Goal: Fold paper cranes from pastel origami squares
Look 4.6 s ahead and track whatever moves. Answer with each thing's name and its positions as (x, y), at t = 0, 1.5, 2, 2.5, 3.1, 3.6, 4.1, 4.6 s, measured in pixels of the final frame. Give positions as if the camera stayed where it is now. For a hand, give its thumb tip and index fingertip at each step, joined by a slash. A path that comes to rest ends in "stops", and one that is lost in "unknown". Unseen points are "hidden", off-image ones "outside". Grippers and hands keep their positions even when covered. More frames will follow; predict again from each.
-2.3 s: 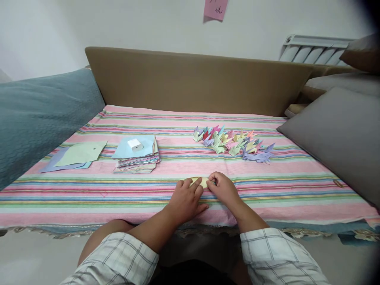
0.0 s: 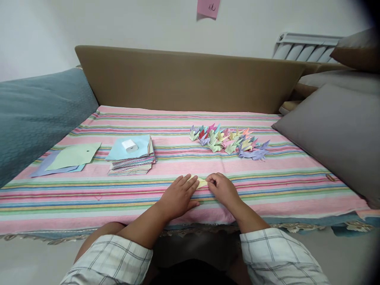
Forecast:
pale yellow folded origami paper: (201, 183) (196, 184) (190, 184) (189, 183) (188, 183) (193, 185) (194, 185) (196, 183)
left hand: (199, 204)/(200, 183) (196, 198)/(196, 180) (182, 182)/(184, 179) (179, 182)/(184, 182) (166, 182)/(175, 182) (198, 211)/(196, 183) (196, 211)/(194, 183) unknown
right hand: (210, 183)/(206, 182) (202, 191)/(195, 178) (197, 183)/(193, 180) (197, 182)/(195, 183) (198, 184)/(193, 177) (197, 183)/(193, 178) (198, 183)/(194, 178) (205, 183)/(203, 182)

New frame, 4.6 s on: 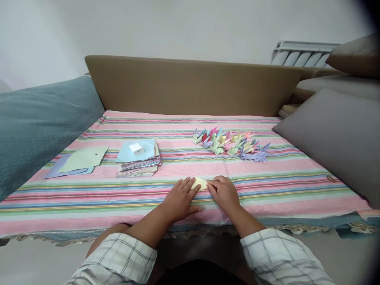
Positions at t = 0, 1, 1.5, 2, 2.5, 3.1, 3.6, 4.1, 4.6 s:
right hand: (209, 184)/(207, 183) (202, 184)/(195, 177) (215, 178)/(213, 171) (209, 192)/(206, 178) (203, 201)/(204, 183) (199, 209)/(200, 183) (202, 206)/(203, 182) (202, 202)/(202, 191) (203, 201)/(203, 191)

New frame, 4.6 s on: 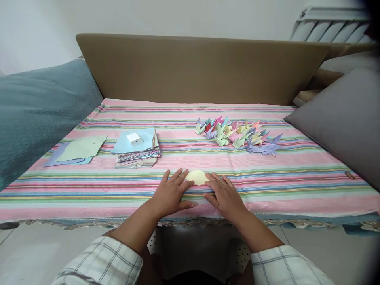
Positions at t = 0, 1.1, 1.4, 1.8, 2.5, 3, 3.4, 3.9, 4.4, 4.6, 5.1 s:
left hand: (194, 207)/(194, 183) (187, 200)/(181, 177) (192, 183)/(192, 176) (198, 185)/(199, 181) (199, 182)/(197, 181) (198, 180)/(198, 178) (196, 181)/(193, 184) (195, 180)/(192, 183) (195, 180)/(191, 184) (195, 180)/(192, 183) (192, 180)/(191, 180)
right hand: (203, 195)/(204, 184) (213, 186)/(211, 181) (212, 184)/(211, 183) (207, 182)/(204, 181) (203, 183)/(202, 182) (201, 183)/(200, 180) (201, 181)/(201, 182) (201, 179)/(202, 182) (202, 179)/(205, 183) (202, 179)/(205, 180) (206, 178)/(204, 179)

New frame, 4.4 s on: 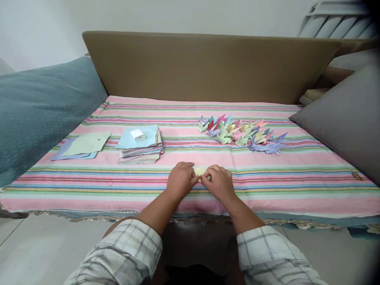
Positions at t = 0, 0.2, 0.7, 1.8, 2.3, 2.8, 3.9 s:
left hand: (197, 177)/(193, 180) (197, 177)/(194, 180) (194, 177)/(193, 176) (189, 179)/(193, 176) (201, 185)/(206, 184) (203, 187)/(205, 179) (205, 198)/(206, 184)
right hand: (203, 176)/(206, 180) (204, 176)/(207, 177) (207, 175)/(206, 176) (211, 175)/(204, 175) (210, 175)/(205, 175) (212, 175)/(206, 175) (212, 179)/(204, 178)

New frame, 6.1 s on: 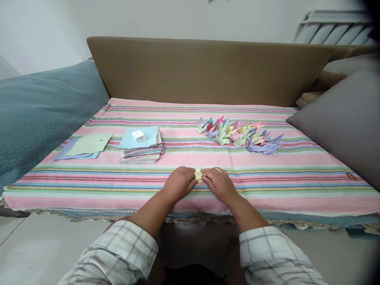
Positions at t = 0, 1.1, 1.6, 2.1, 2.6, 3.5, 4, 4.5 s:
left hand: (197, 181)/(195, 180) (195, 176)/(193, 180) (191, 178)/(198, 169) (194, 178)/(199, 178) (194, 179)/(199, 179) (194, 178)/(199, 179) (193, 179)/(199, 180) (182, 180)/(189, 181)

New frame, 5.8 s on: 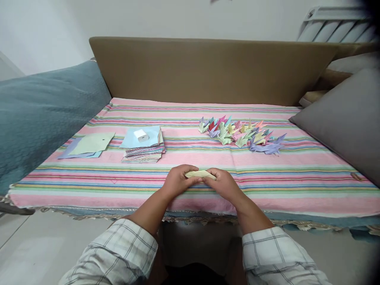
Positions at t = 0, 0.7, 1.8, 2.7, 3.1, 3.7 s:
left hand: (200, 177)/(198, 171) (195, 174)/(198, 168) (202, 188)/(205, 178) (201, 176)/(197, 178) stops
right hand: (203, 178)/(203, 180) (207, 168)/(205, 169) (210, 174)/(202, 170) (208, 175)/(208, 177) (208, 173)/(209, 178) (211, 175)/(209, 174)

